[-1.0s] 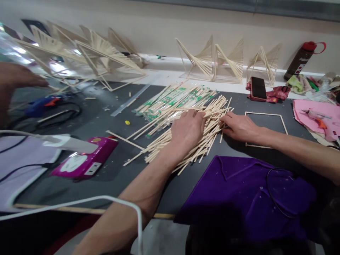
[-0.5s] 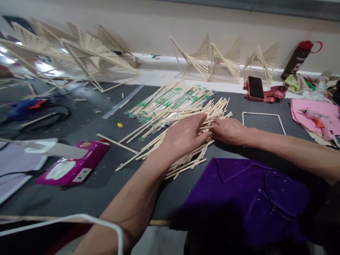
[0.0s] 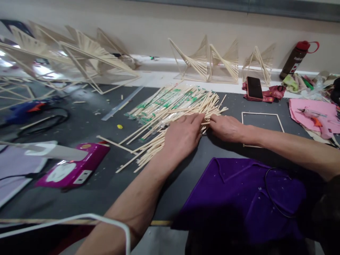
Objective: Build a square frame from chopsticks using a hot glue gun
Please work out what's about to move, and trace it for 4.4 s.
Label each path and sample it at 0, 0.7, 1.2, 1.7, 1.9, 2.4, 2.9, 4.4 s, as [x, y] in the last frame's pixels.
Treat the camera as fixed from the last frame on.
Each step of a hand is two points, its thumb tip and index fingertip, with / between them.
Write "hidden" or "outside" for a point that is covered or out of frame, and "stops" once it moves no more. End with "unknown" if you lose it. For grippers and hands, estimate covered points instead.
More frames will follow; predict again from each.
wooden chopstick: hidden hidden hidden [201, 90] [186, 100] [168, 103] [157, 104] [173, 118]
small bunch of wooden chopsticks: hidden hidden [218, 93] [208, 92] [196, 102] [191, 108] [190, 109] hidden
left hand: [198, 131]/[204, 116] [210, 140]/[219, 132] [207, 137]/[212, 134] [204, 124]/[206, 118] [188, 107]/[191, 103] [157, 90]/[164, 99] [126, 82]/[147, 97] [167, 99]/[176, 106]
right hand: [211, 127]/[209, 128] [225, 103]/[212, 101] [234, 86]/[233, 86] [226, 104]/[228, 104] [221, 114]/[224, 114] [221, 109]/[223, 112] [217, 117]/[223, 123] [219, 127]/[218, 128]

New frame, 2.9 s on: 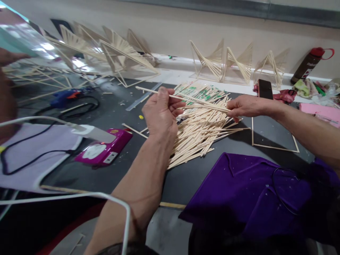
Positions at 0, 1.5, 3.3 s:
wooden chopstick: [180, 98] [191, 112] [196, 115]
left hand: [158, 77]/[170, 92] [187, 95]/[195, 101] [197, 96]/[199, 105]
right hand: [230, 115]/[235, 121] [229, 125]/[228, 125] unknown

